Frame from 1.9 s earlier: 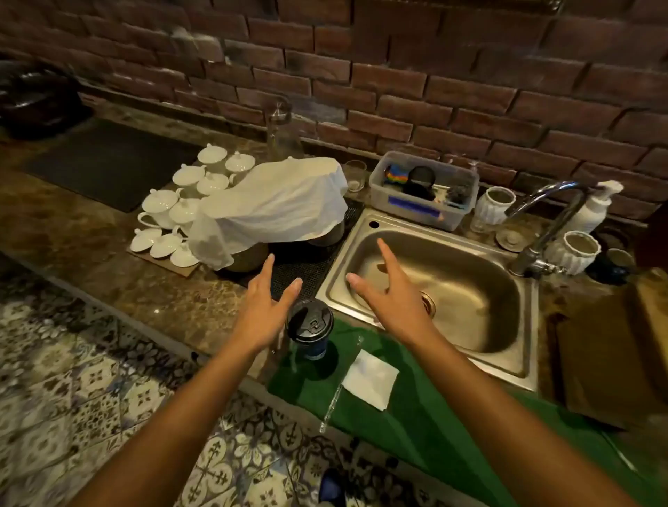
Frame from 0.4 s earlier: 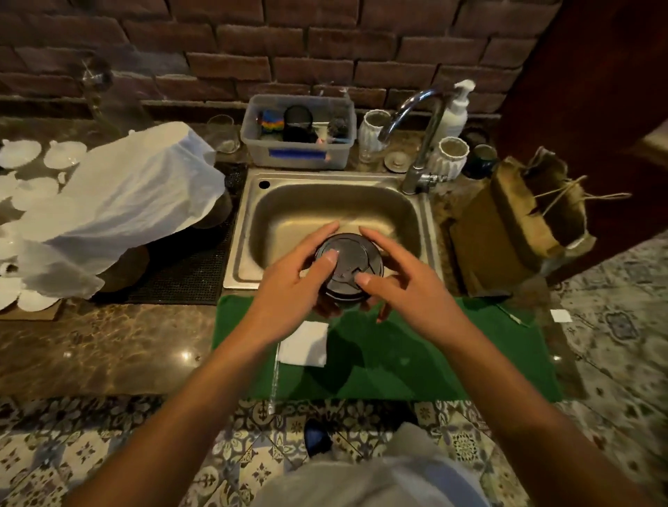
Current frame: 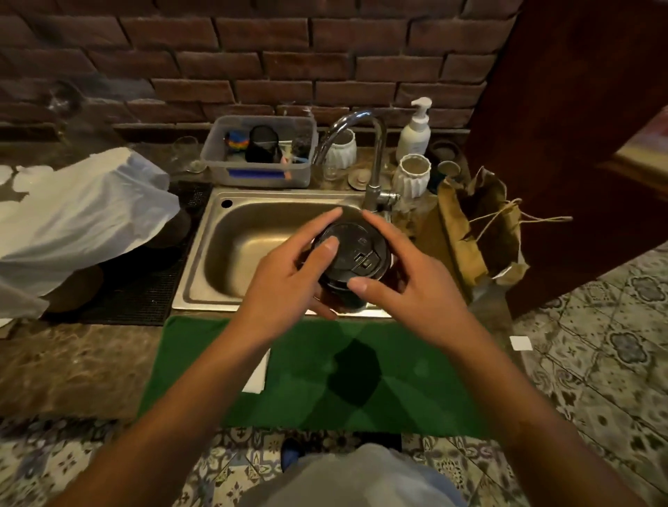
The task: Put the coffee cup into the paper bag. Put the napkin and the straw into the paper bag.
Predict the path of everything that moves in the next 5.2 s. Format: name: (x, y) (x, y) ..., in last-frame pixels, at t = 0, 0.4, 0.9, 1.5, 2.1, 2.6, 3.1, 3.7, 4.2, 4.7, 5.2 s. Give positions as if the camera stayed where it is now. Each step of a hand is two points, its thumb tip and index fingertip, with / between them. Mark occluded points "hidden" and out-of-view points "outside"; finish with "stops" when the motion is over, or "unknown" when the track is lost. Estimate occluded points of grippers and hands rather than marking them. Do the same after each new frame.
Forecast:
blue coffee cup with black lid: (351, 259) (542, 222) (638, 189) (591, 194) (574, 208) (555, 228) (520, 238) (464, 268) (458, 262) (469, 264) (477, 277)
brown paper bag: (470, 238) (470, 238) (452, 260) (443, 262) (443, 284) (441, 292) (433, 292) (441, 290) (440, 286) (447, 289) (442, 294)
left hand: (331, 242)/(340, 208) (485, 187)/(470, 145) (502, 232)/(462, 177) (447, 243)/(427, 201) (442, 254)/(413, 207) (426, 266)/(450, 247) (436, 273)/(429, 241) (425, 281)/(419, 248) (424, 273)/(415, 239) (434, 270)/(427, 238) (444, 263)/(443, 239)
right hand: (350, 280)/(366, 210) (538, 246)/(522, 167) (667, 179)/outside (599, 195)/(624, 164) (579, 210)/(613, 178) (544, 233)/(582, 195) (502, 257)/(520, 196) (472, 290)/(468, 241) (449, 284)/(450, 236) (463, 279)/(454, 227) (484, 239)/(483, 195)

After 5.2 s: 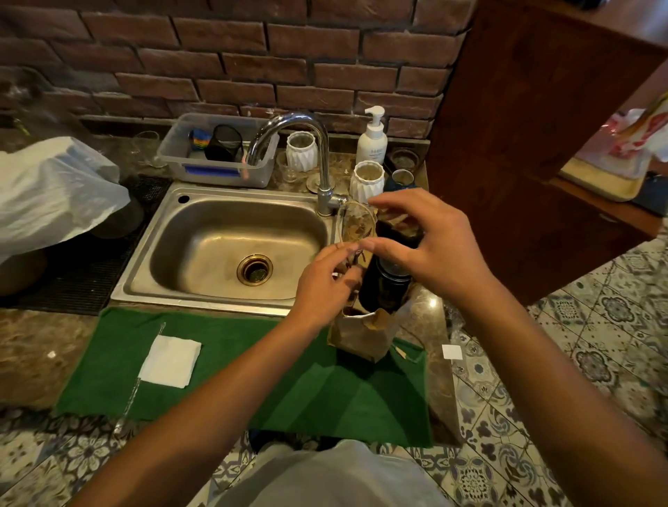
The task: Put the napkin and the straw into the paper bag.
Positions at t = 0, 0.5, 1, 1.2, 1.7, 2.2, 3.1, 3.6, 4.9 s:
brown paper bag: (374, 298) (382, 286) (382, 286) (382, 286) (382, 286) (382, 286) (382, 286) (374, 299) (383, 293)
white napkin: (170, 362) (170, 362) (170, 362) (170, 362) (165, 361) (163, 325) (367, 236) (421, 228) (361, 298)
clear wrapped straw: (139, 378) (139, 378) (139, 378) (139, 378) (138, 364) (110, 326) (313, 211) (357, 211) (324, 221)
left hand: (358, 265)/(360, 241) (230, 294)/(222, 265) (127, 374)/(105, 341) (132, 375)/(111, 341) (128, 387)/(129, 355) (107, 342)/(115, 319) (333, 248)/(320, 222) (359, 267)/(355, 223) (339, 273)/(331, 238)
right hand: (365, 239)/(371, 197) (235, 284)/(242, 231) (154, 347)/(172, 299) (153, 357)/(177, 314) (183, 354)/(191, 342) (184, 311)/(190, 309) (420, 227)/(422, 197) (462, 226)/(466, 201) (382, 289)/(365, 287)

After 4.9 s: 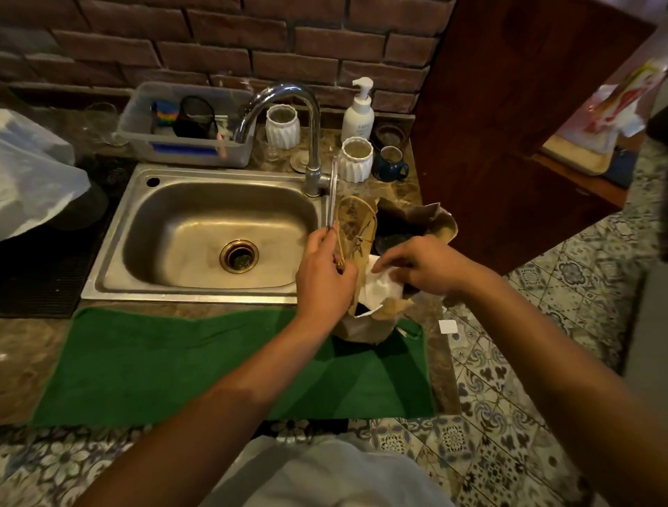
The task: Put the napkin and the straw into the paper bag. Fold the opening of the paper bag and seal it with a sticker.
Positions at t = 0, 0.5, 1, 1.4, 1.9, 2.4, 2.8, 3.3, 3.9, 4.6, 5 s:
brown paper bag: (384, 274) (386, 273) (379, 274) (382, 272) (379, 273) (378, 273) (379, 274) (374, 274) (357, 308) (343, 310) (345, 309)
white napkin: (380, 284) (369, 304) (374, 294) stops
clear wrapped straw: (332, 204) (327, 205) (332, 200) (342, 190) (380, 162) (421, 234) (387, 274) (323, 321) stops
left hand: (348, 258)/(337, 222) (343, 262)/(331, 223) (347, 258)/(332, 218) (351, 253)/(340, 205) (362, 260)/(347, 208) (359, 260)/(324, 209) (354, 264)/(321, 212) (352, 260)/(326, 206) (331, 266)/(339, 211) (290, 284)/(271, 237) (268, 276)/(280, 258)
right hand: (392, 272)/(374, 271) (392, 295)/(365, 296) (384, 265)/(371, 269) (370, 156)/(371, 162) (398, 126)/(390, 149) (421, 207)/(419, 222) (388, 263)/(384, 247) (402, 243)/(395, 235) (390, 253)/(388, 227) (377, 265)/(386, 226) (396, 264)/(392, 230)

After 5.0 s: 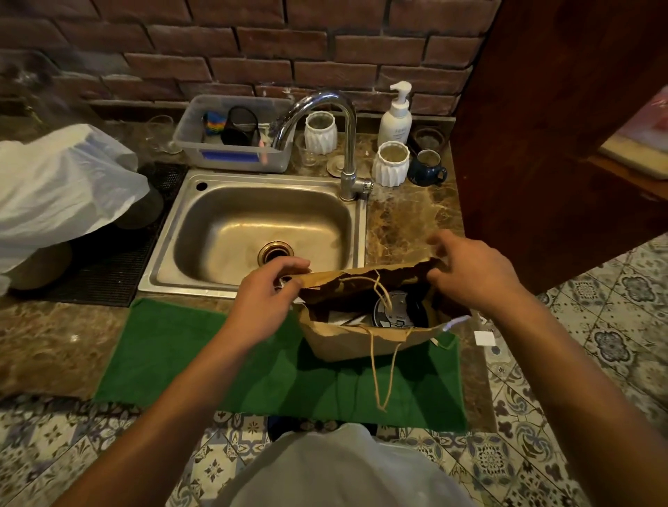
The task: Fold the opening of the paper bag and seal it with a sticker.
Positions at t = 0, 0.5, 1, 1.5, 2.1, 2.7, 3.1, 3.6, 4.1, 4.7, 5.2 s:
brown paper bag: (374, 314) (369, 316) (362, 318) (361, 319) (363, 316) (361, 331) (362, 336) (360, 344) stops
left hand: (299, 277)/(311, 261) (336, 356)/(334, 253) (332, 305)/(333, 259) (331, 290)/(324, 275) (315, 283)/(309, 262) (315, 287)/(312, 258) (317, 286)/(320, 274) (309, 281)/(319, 272) (310, 290)/(320, 292) (314, 297)/(321, 304) (361, 292)/(349, 302)
right hand: (427, 271)/(424, 237) (435, 264)/(418, 262) (389, 337)/(381, 267) (386, 295)/(389, 276) (402, 275)/(397, 268) (404, 280)/(410, 262) (403, 290)/(402, 283) (413, 297)/(400, 279) (421, 284)/(414, 297) (364, 305)/(365, 303) (355, 303)/(360, 295)

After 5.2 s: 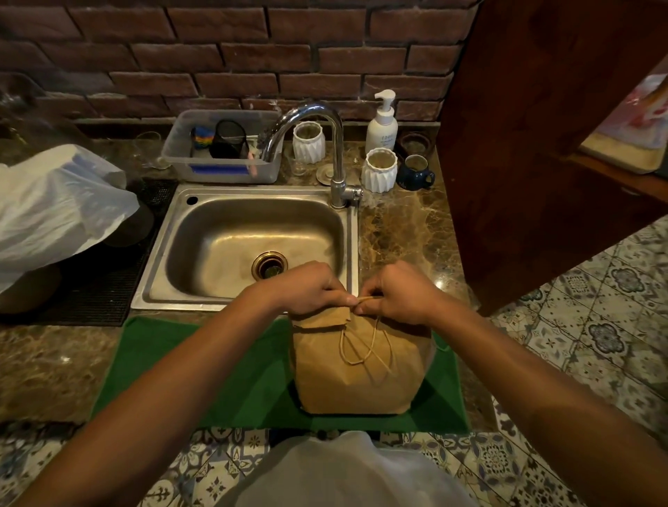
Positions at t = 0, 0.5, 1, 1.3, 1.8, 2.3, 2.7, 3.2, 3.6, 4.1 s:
brown paper bag: (360, 355) (358, 356) (353, 356) (351, 351) (344, 370) (350, 347) (356, 353) (355, 350) (349, 346) (360, 343)
left hand: (356, 299)/(345, 310) (348, 305)/(344, 307) (345, 300)/(339, 297) (348, 296)/(341, 298) (334, 306)/(311, 305) (318, 289)/(285, 304) (322, 291)/(297, 303) (341, 290)/(334, 291) (347, 290)/(337, 289) (349, 293)/(349, 293)
right hand: (350, 310)/(355, 302) (351, 310)/(353, 307) (339, 292)/(346, 292) (357, 294)/(365, 293) (374, 296)/(383, 305) (377, 285)/(405, 289) (386, 282)/(393, 289) (379, 280)/(378, 282) (356, 289)/(361, 288) (407, 285)/(414, 290)

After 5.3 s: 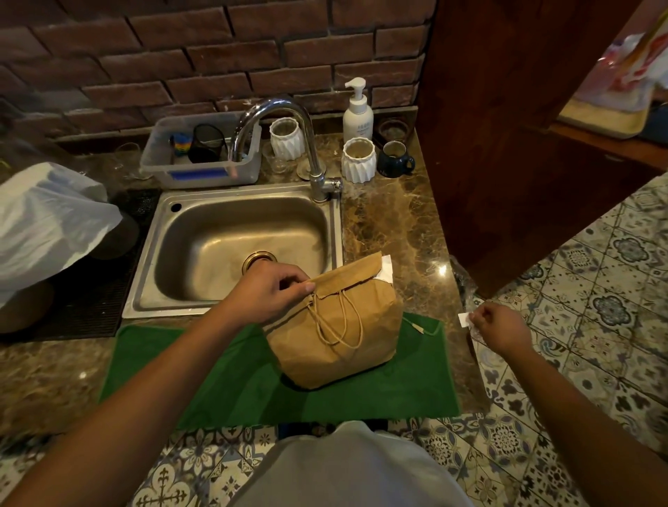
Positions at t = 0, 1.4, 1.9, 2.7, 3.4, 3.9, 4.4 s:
brown paper bag: (336, 324) (331, 319) (322, 325) (322, 335) (327, 334) (327, 327) (329, 321)
small white sticker: (467, 319) (432, 276) (326, 288) (323, 293) (327, 289) stops
left hand: (315, 284)/(314, 289) (309, 278)/(308, 288) (317, 272)/(315, 279) (316, 279)/(316, 285) (325, 282)/(319, 287) (328, 278)/(320, 282) (333, 290)/(318, 290)
right hand: (473, 315)/(477, 325) (435, 275)/(439, 284) (327, 280)/(329, 274) (317, 283)/(327, 277) (320, 279)/(339, 272) (334, 277)/(345, 244) (332, 286)/(342, 282)

